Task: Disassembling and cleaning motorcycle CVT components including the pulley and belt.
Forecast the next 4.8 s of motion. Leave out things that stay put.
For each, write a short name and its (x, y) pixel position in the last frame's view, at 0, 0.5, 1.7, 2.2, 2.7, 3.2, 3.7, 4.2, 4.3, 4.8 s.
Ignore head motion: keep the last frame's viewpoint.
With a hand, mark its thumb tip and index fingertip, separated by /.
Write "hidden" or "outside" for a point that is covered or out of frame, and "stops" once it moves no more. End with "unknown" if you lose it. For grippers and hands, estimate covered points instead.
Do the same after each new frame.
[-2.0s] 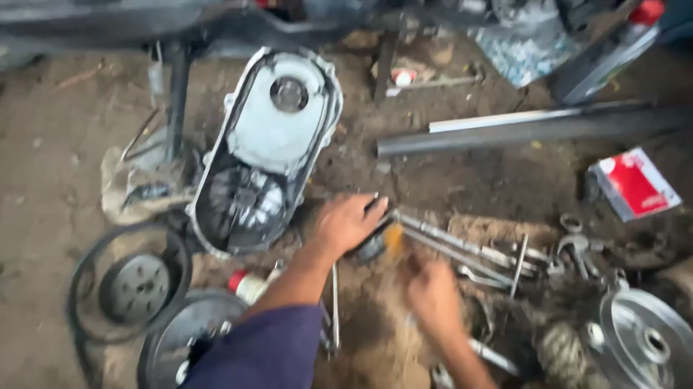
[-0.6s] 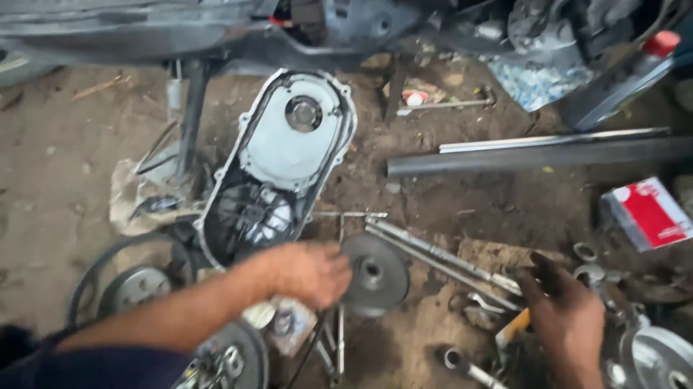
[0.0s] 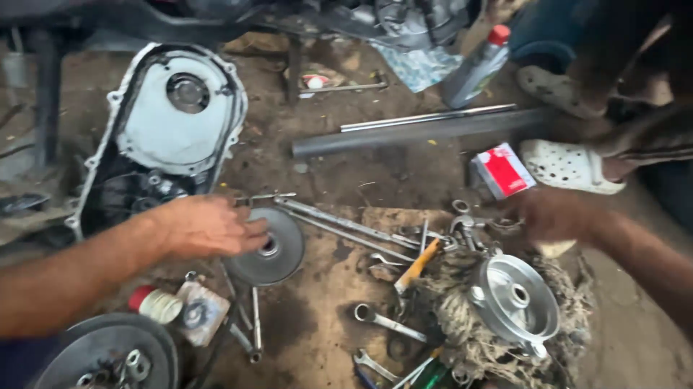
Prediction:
small white grease bottle: (160, 306) (160, 306) (160, 306) (160, 306) (208, 289) (267, 269) (238, 211) (239, 209) (252, 213) (242, 225)
red bottle cap: (140, 297) (140, 297) (140, 297) (140, 297) (212, 282) (301, 263) (246, 207) (244, 210) (257, 214) (232, 245)
dirty cotton waste rag: (471, 319) (478, 322) hidden hidden (482, 257) (516, 260) (449, 278) stops
left hand: (232, 240)/(258, 233) (155, 297)/(190, 282) outside outside (146, 295)/(126, 268) (248, 265)/(280, 243) (225, 263)/(233, 177) (222, 178)/(236, 200) (235, 180)/(246, 202) (234, 187)/(245, 216)
right hand: (504, 245)/(494, 209) (493, 342)/(444, 304) unknown

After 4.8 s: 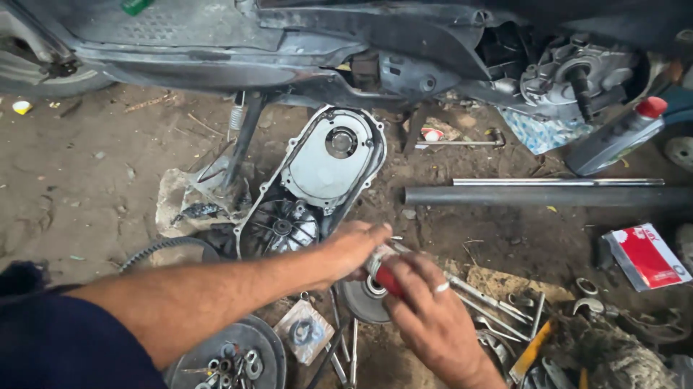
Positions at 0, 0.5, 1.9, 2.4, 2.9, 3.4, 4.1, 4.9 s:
small white grease bottle: (380, 259) (370, 264) (413, 207) (427, 232) (451, 227) (455, 244) (430, 240) (401, 217)
red bottle cap: (390, 279) (386, 278) (458, 319) (477, 361) stops
left hand: (386, 226)/(387, 252) (376, 226)/(369, 252) (414, 170)/(410, 199) (419, 194)/(427, 225) (436, 193)/(449, 206) (447, 216)/(453, 216) (422, 210)/(432, 218) (385, 188)/(396, 198)
right hand: (394, 307)/(389, 290) (387, 304)/(386, 288) (443, 321)/(461, 304) (471, 292)/(440, 240) (431, 257)/(428, 256) (442, 280)/(442, 268) (463, 300)/(450, 240) (471, 295)/(459, 271)

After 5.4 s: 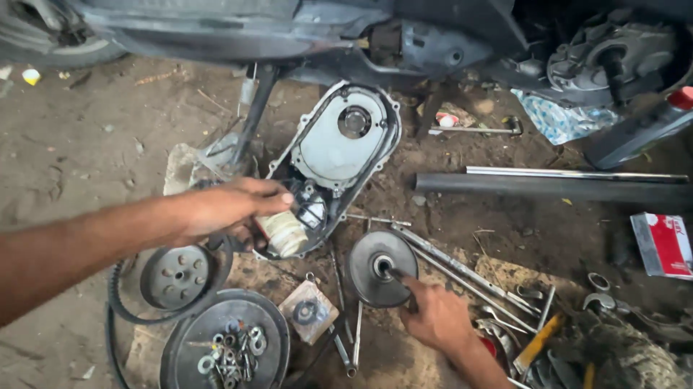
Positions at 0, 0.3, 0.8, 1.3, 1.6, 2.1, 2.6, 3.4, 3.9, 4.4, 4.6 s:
round steel CVT pulley: (382, 268) (382, 268) (382, 268) (393, 260) (392, 268) (401, 272) (410, 274) (431, 290) (412, 260) stops
small white grease bottle: (283, 232) (282, 267) (263, 274) (263, 274) (263, 274) (263, 274) (263, 274) (263, 274) (263, 274) (263, 279) (342, 235)
left hand: (294, 201)/(293, 215) (283, 251)/(282, 251) (275, 259)/(271, 233) (372, 252)/(371, 231) (372, 251)/(376, 232) (378, 254)/(383, 235) (389, 262)/(398, 242) (407, 275)/(413, 260) (270, 277)/(270, 258) (235, 282)/(273, 264) (302, 265)/(331, 230)
right hand: (403, 308)/(404, 275) (417, 297)/(390, 260) (412, 302)/(399, 280) (399, 308)/(392, 276) (422, 308)/(394, 272) (384, 318)/(388, 295) (392, 313)/(398, 286) (418, 321)/(410, 314) (430, 307)/(432, 277) (393, 314)/(400, 278) (383, 309)/(391, 277)

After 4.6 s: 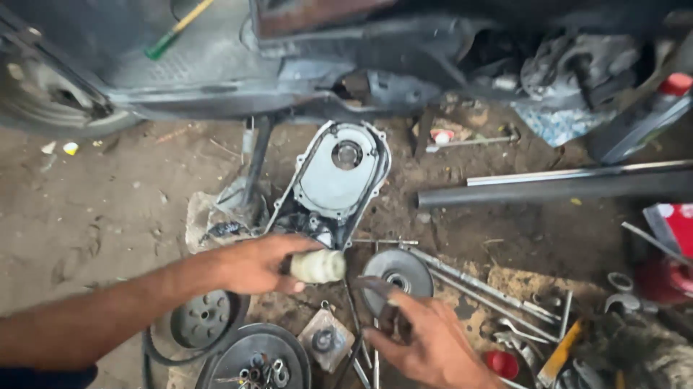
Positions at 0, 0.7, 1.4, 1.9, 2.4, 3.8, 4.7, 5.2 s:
small white grease bottle: (317, 266) (424, 311) (372, 281) (388, 278) (378, 278) (388, 276) (314, 351) (314, 351)
left hand: (298, 294)/(324, 258) (398, 279)/(410, 260) (360, 226)/(369, 249) (363, 222)/(372, 238) (375, 228)/(378, 255) (387, 212)/(387, 232) (372, 275)/(355, 272) (400, 247)/(382, 244)
right hand: (376, 332)/(382, 299) (384, 320)/(382, 326) (432, 339)/(391, 276) (383, 316)/(395, 301) (426, 336)/(404, 291) (397, 334)/(393, 285) (408, 321)/(409, 288) (417, 314)/(416, 280)

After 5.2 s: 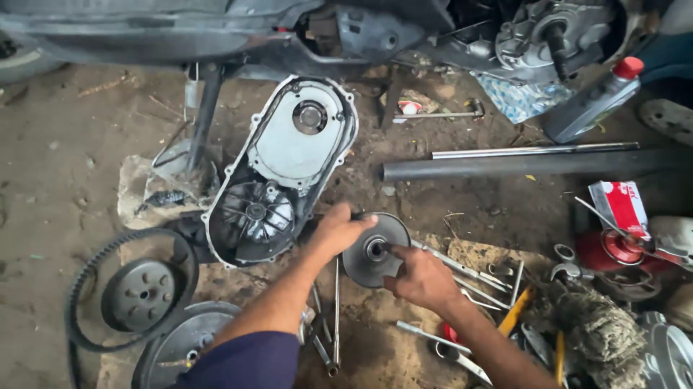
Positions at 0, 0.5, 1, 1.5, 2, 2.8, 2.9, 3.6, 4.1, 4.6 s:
round steel CVT pulley: (377, 250) (380, 242) (383, 245) (391, 243) (378, 258) (384, 244) (390, 237) (372, 245) (372, 244) (378, 249)
left hand: (372, 220)/(353, 216) (388, 215)/(370, 201) (393, 217)/(374, 202) (396, 225)/(378, 208) (393, 237)/(378, 215) (379, 257)/(357, 224) (386, 241)/(370, 218) (387, 231)/(381, 215) (387, 232)/(378, 213) (392, 241)/(385, 221)
right hand: (387, 285)/(387, 252) (384, 284)/(388, 255) (380, 282)/(386, 244) (376, 291)/(381, 261) (366, 295)/(369, 278) (388, 272)/(386, 265) (387, 270)/(385, 266) (366, 292)/(378, 261) (365, 292)/(375, 252) (359, 277)/(364, 262)

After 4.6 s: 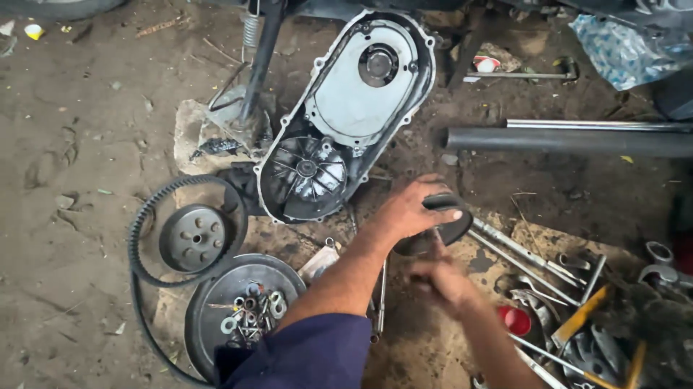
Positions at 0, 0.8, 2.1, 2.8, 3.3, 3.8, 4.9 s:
round steel CVT pulley: (436, 225) (436, 224) (429, 219) (428, 217) (421, 217) (428, 216) (436, 279)
dirty cotton waste rag: (663, 330) (663, 330) (663, 330) (663, 330) (663, 330) (663, 330) (680, 332)
left hand: (456, 219)/(450, 194) (458, 216)/(453, 195) (451, 196)/(432, 179) (448, 195)/(427, 177) (442, 201)/(423, 179) (453, 200)/(434, 174) (418, 305)/(456, 283)
right hand: (414, 254)/(420, 237) (418, 273)/(439, 235) (427, 273)/(454, 230) (457, 270)/(437, 223) (410, 260)/(419, 226) (409, 280)/(434, 239) outside/(674, 327)

